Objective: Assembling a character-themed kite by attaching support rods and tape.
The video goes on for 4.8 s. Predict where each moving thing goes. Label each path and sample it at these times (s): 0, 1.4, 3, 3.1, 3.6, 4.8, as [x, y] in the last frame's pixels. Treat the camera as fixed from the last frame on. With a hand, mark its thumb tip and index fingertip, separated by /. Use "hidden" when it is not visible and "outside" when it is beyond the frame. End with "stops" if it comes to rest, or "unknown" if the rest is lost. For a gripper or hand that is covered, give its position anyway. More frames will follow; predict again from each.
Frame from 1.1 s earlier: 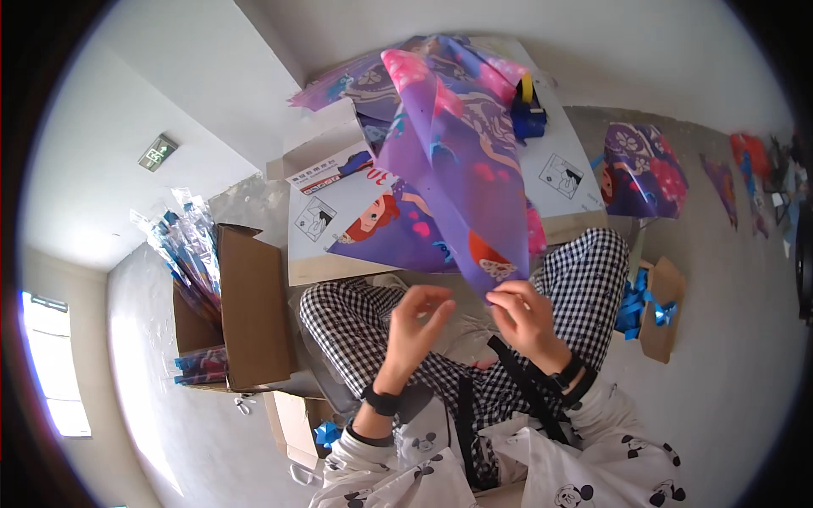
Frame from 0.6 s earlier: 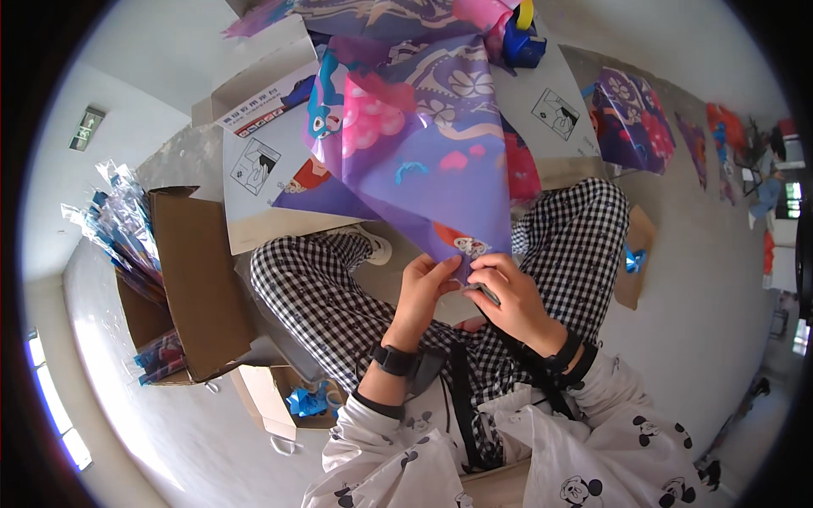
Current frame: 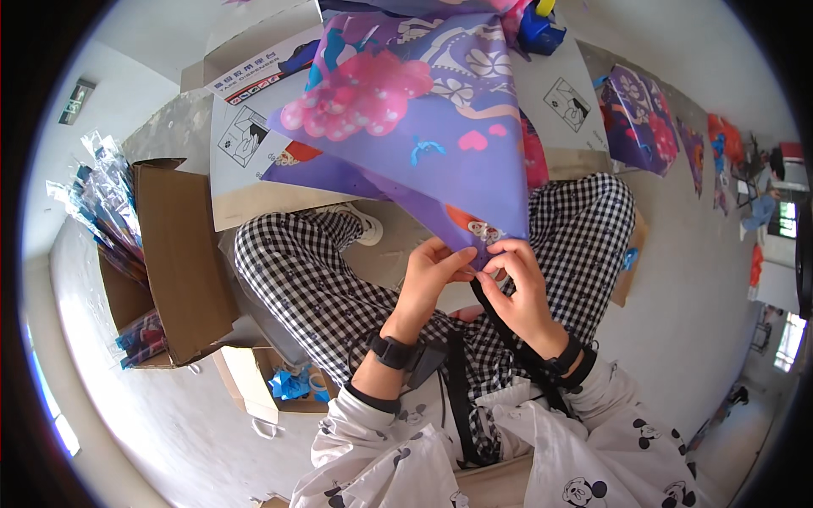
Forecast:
left hand: [469, 249]/[471, 242] [474, 267]/[467, 255] [487, 246]/[488, 255] [488, 246]/[488, 256] unknown
right hand: [482, 277]/[492, 271] [556, 19]/[553, 23] [506, 272]/[522, 265] [504, 272]/[524, 268] [503, 272]/[520, 270] [508, 296]/[501, 302]

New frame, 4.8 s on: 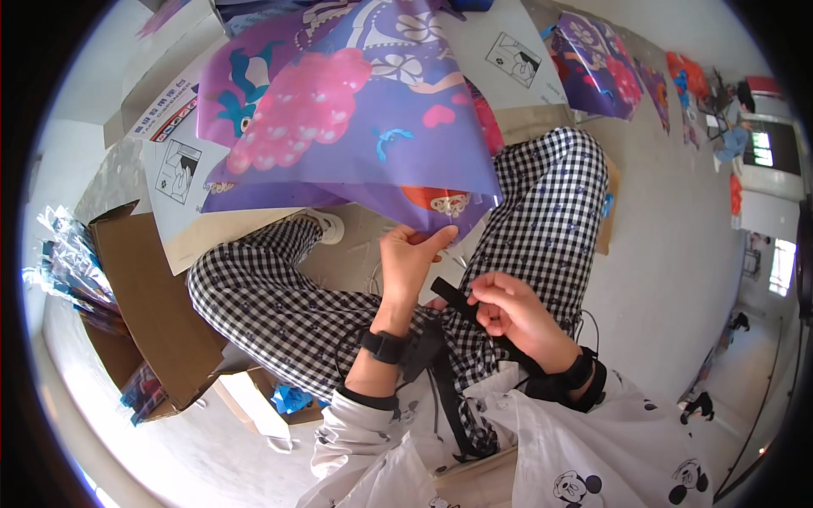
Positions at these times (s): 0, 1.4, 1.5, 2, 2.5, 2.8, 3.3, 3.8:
purple princess kite sail: [356, 112] [359, 115] [360, 112] [403, 106] [420, 166] [492, 179] [723, 117] [408, 125]
left hand: [450, 228]/[441, 232] [452, 232]/[446, 244] [448, 230]/[443, 244] [468, 270]/[492, 244] [502, 322]/[537, 302] [569, 322]/[607, 304] unknown
right hand: [480, 280]/[473, 287] [466, 239]/[464, 256] [469, 231]/[465, 248] [513, 257]/[500, 224] [544, 208]/[563, 170] [679, 184]/[668, 167] [639, 97]/[638, 51] [544, 182]/[512, 139]

